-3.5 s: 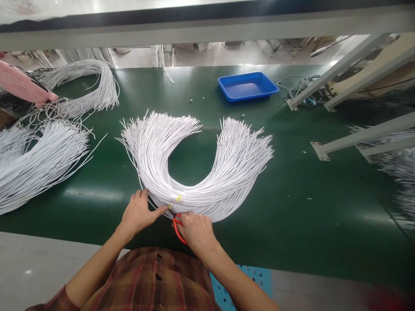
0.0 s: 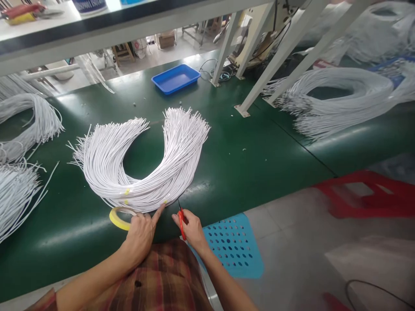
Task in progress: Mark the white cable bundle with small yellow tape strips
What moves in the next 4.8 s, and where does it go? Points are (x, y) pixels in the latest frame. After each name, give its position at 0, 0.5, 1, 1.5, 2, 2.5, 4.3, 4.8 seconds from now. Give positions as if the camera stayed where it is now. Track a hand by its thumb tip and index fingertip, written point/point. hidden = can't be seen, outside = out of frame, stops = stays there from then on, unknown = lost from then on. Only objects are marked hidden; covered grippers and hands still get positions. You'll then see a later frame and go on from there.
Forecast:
red-handled scissors: (182, 219) (171, 218) (140, 250) (146, 260) (136, 272) (163, 240) (158, 219) (167, 236)
yellow tape roll: (123, 218) (123, 253) (118, 264) (107, 271) (91, 251) (77, 232) (110, 229) (111, 226)
small yellow tape strip: hidden hidden hidden (117, 246) (129, 253) (155, 226) hidden hidden
left hand: (149, 226)/(162, 206) (130, 236)/(129, 217) (123, 258)/(129, 249) (113, 250)/(121, 251) (121, 259)/(126, 259) (105, 240)/(79, 216) (147, 215)/(136, 216) (146, 216)/(136, 216)
right hand: (174, 215)/(178, 222) (161, 215)/(166, 217) (131, 251)/(132, 257) (132, 264)/(138, 254) (125, 278)/(138, 280) (160, 241)/(166, 239) (157, 221)/(164, 217) (165, 244)/(171, 229)

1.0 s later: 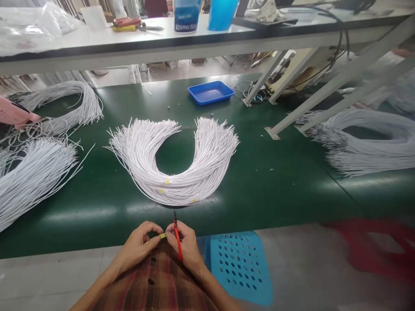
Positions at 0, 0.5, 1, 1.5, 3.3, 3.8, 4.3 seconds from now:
red-handled scissors: (176, 233) (179, 244) (168, 253) (188, 233) (182, 213) (190, 231) (199, 257)
yellow tape roll: (154, 241) (145, 244) (132, 222) (121, 203) (139, 210) stops
small yellow tape strip: hidden (154, 225) (164, 234) (181, 218) hidden hidden hidden
left hand: (160, 236)/(163, 231) (153, 226)/(155, 231) (160, 236)/(159, 239) (142, 217)/(123, 190) (176, 206)/(163, 205) (173, 207)/(162, 206) (169, 211)/(162, 209)
right hand: (168, 232)/(168, 237) (167, 244)/(170, 237) (159, 255)/(168, 261) (186, 233)/(190, 233) (182, 214)/(187, 213) (188, 237)/(195, 226) (198, 253)/(202, 257)

